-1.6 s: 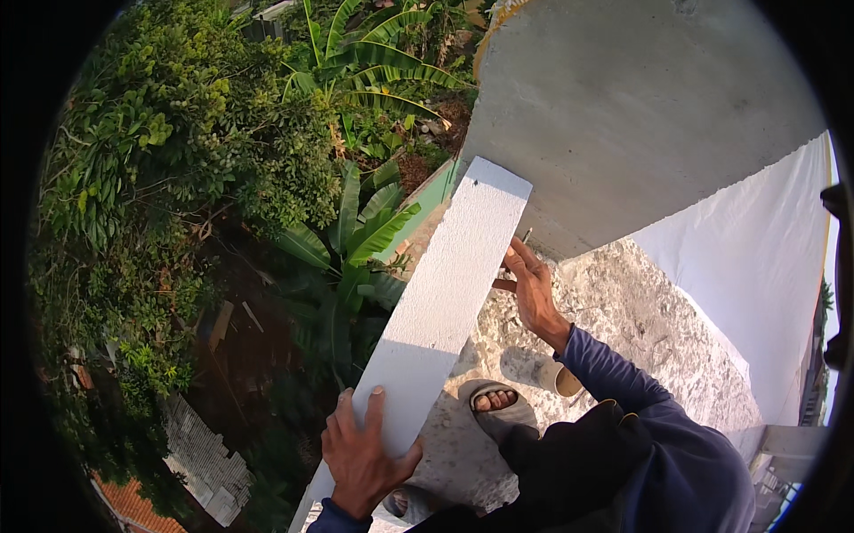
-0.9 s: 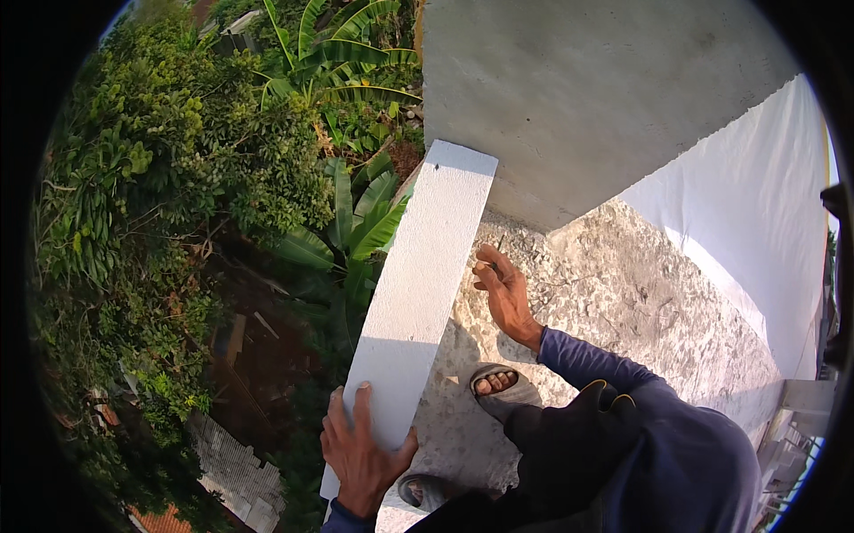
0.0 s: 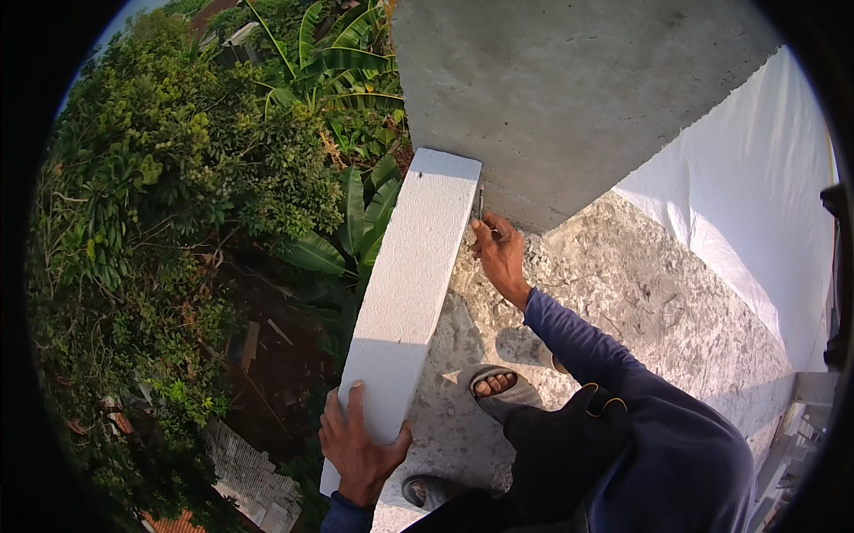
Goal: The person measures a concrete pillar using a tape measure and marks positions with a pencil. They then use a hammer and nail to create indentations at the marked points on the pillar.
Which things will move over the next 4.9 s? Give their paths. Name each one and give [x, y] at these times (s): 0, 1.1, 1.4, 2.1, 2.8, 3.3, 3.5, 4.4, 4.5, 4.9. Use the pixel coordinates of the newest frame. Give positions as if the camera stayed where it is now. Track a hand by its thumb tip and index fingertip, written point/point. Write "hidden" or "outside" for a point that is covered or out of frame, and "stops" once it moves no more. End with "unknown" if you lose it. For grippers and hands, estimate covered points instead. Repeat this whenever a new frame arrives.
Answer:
dark green pencil: [480, 207] [483, 193] [483, 191] [483, 191] [484, 188] [482, 197] [485, 185] [480, 203] [481, 203] [482, 215]
right hand: [475, 222]/[479, 219] [475, 207]/[481, 209] [475, 206]/[481, 208] [478, 207]/[477, 211] [477, 205]/[483, 206] [476, 213]/[480, 214] [478, 204]/[483, 204] [475, 212]/[481, 213] [475, 215]/[481, 216] [475, 224]/[478, 227]

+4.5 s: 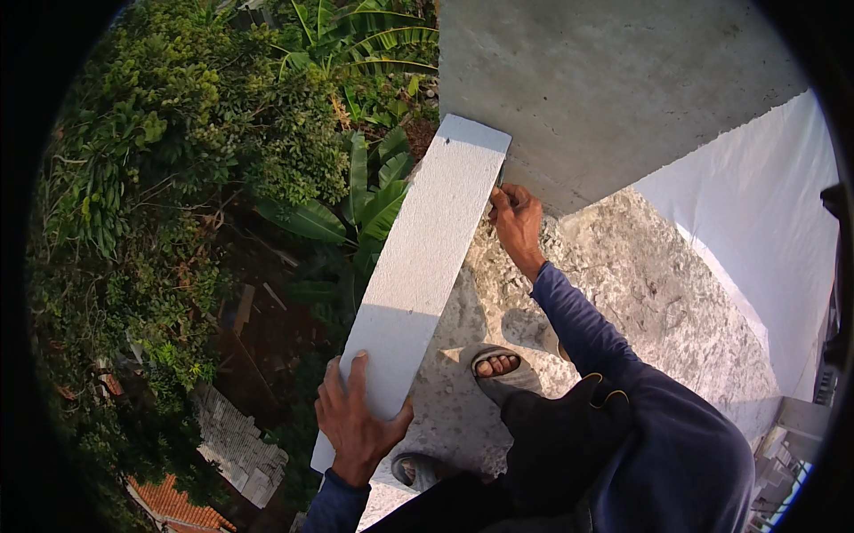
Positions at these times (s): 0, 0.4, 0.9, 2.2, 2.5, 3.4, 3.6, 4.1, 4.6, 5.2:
white lightweight concrete block: [412, 280] [411, 281] [410, 283] [400, 340] [397, 346] [413, 323] [406, 312] [397, 310] [393, 305] [388, 300]
dark green pencil: [500, 179] [499, 191] [504, 175] [420, 209] [410, 214] [385, 239] [376, 238] [410, 157] [402, 156] [401, 157]
left hand: [400, 402]/[360, 356] [400, 402]/[360, 356] [401, 401]/[362, 355] [429, 396]/[379, 344] [425, 406]/[376, 362] [393, 431]/[376, 414] [389, 427]/[373, 412] [385, 424]/[371, 411] [384, 426]/[371, 416] [384, 427]/[373, 420]
right hand: [494, 190]/[499, 192] [491, 199]/[494, 203] [499, 187]/[497, 190] [489, 274]/[408, 232] [484, 256]/[400, 234] [459, 264]/[384, 253] [451, 266]/[382, 250] [511, 207]/[416, 177] [490, 187]/[412, 170] [483, 179]/[412, 170]

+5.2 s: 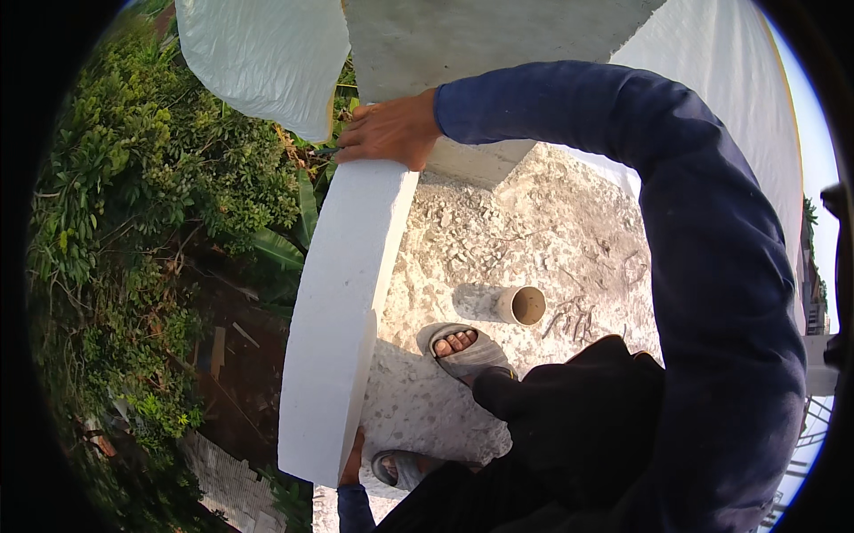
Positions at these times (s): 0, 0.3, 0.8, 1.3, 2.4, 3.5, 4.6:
white lightweight concrete block: [338, 293] [336, 295] [340, 295] [342, 296] [355, 294] [367, 339] [361, 335]
dark green pencil: [330, 151] [329, 150] [328, 148] hidden [306, 181] [341, 155] [343, 155]
right hand: [408, 160]/[341, 161] [403, 160]/[333, 161] [406, 160]/[341, 159] [410, 161]/[341, 159] [349, 241]/[316, 194] [363, 194]/[352, 168] [363, 191]/[356, 164]

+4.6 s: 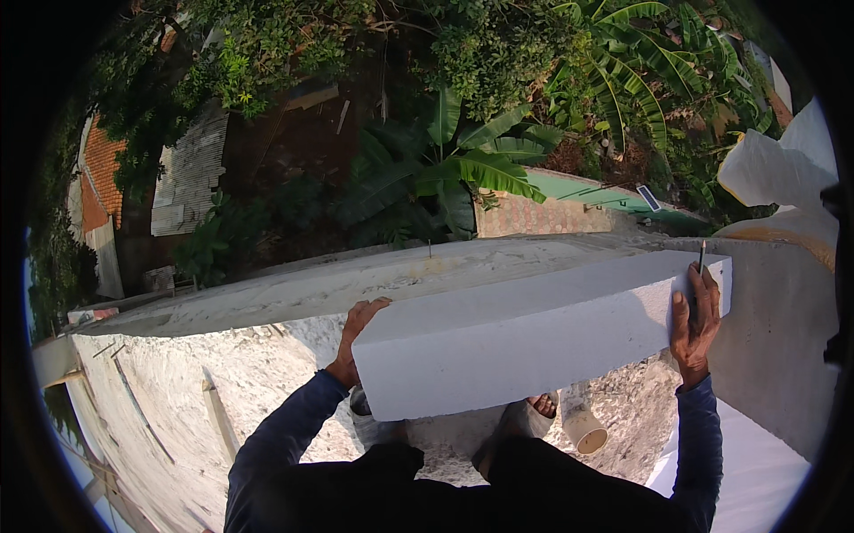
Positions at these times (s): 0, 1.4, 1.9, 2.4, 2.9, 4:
white lightweight concrete block: [540, 333] [544, 334] [569, 316] [617, 321] [621, 315] [559, 342]
dark green pencil: [702, 260] [692, 253] [681, 248] [676, 239] [677, 239] [559, 285]
left hand: [396, 343]/[396, 315] [397, 340]/[394, 313] [333, 314]/[325, 282] [552, 359]/[582, 250] [578, 357]/[631, 278] [453, 414]/[497, 333]
right hand: [680, 294]/[691, 269] [680, 288]/[687, 267] [669, 287]/[678, 264] [660, 277]/[668, 255] [661, 281]/[668, 256] [564, 369]/[566, 305]

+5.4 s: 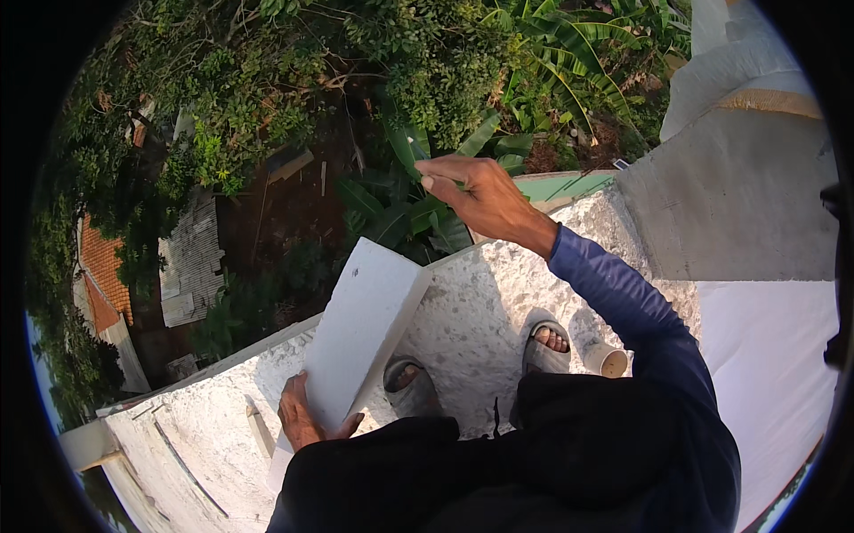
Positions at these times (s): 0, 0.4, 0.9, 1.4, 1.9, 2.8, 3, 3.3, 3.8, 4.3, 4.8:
white lightweight concrete block: [355, 340] [361, 350] [362, 359] [356, 366] [323, 390] [296, 432] [286, 412] [299, 432] [299, 432] hidden hidden
dark green pencil: hidden hidden hidden hidden hidden [446, 171] [454, 208] [533, 279] [754, 425] hidden outside
left hand: [356, 421]/[305, 374] [364, 394]/[317, 357] [358, 396]/[321, 345] [353, 429]/[301, 382] [334, 474]/[263, 441] [340, 473]/[278, 472] [334, 474]/[279, 470] [324, 478]/[270, 454] outside/[283, 446] outside/[302, 506] unknown
right hand: [425, 184]/[422, 168] [510, 162]/[508, 152] [493, 171]/[492, 162] [507, 130]/[503, 122] [428, 144]/[421, 138] [449, 160]/[444, 186] [472, 200]/[464, 214] [547, 290]/[535, 273] [761, 443]/[756, 421] unknown

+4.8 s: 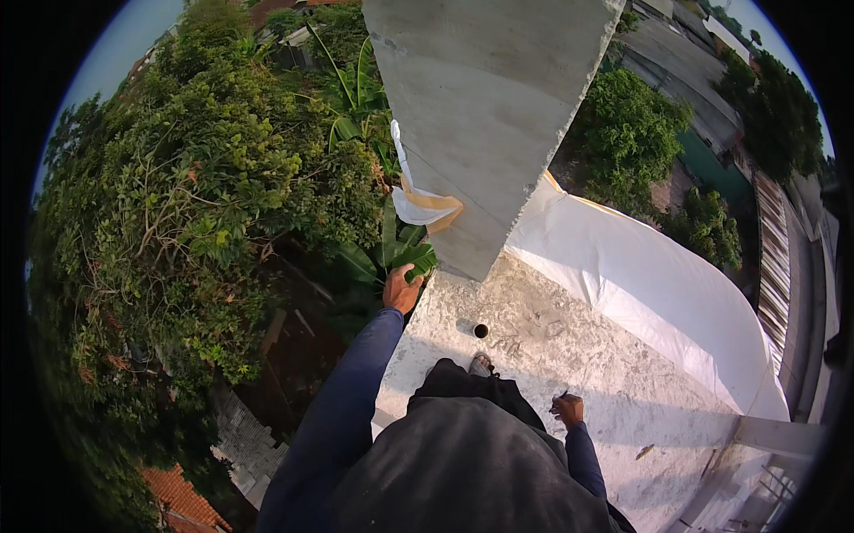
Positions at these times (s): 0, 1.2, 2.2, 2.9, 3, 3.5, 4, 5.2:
dark green pencil: [560, 400] [556, 400] [547, 404] [538, 407] [536, 412] [547, 445] [552, 502] outside
white tarp end with yellow trim: [420, 197] [384, 174] [381, 177] [395, 183] [395, 183] [395, 183] hidden hidden
left hand: [421, 278]/[410, 269] [455, 224]/[455, 215] [381, 224]/[379, 219] [422, 269]/[419, 262] [432, 300]/[429, 294] [479, 345]/[476, 339] [558, 384]/[557, 377] [650, 474]/[650, 467]
right hand: [554, 399]/[554, 405] [550, 398]/[548, 402] [541, 402]/[539, 408] [534, 404]/[531, 409] [530, 409]/[528, 413] [543, 441]/[540, 444] [554, 496]/[545, 500] [582, 532]/[577, 532]

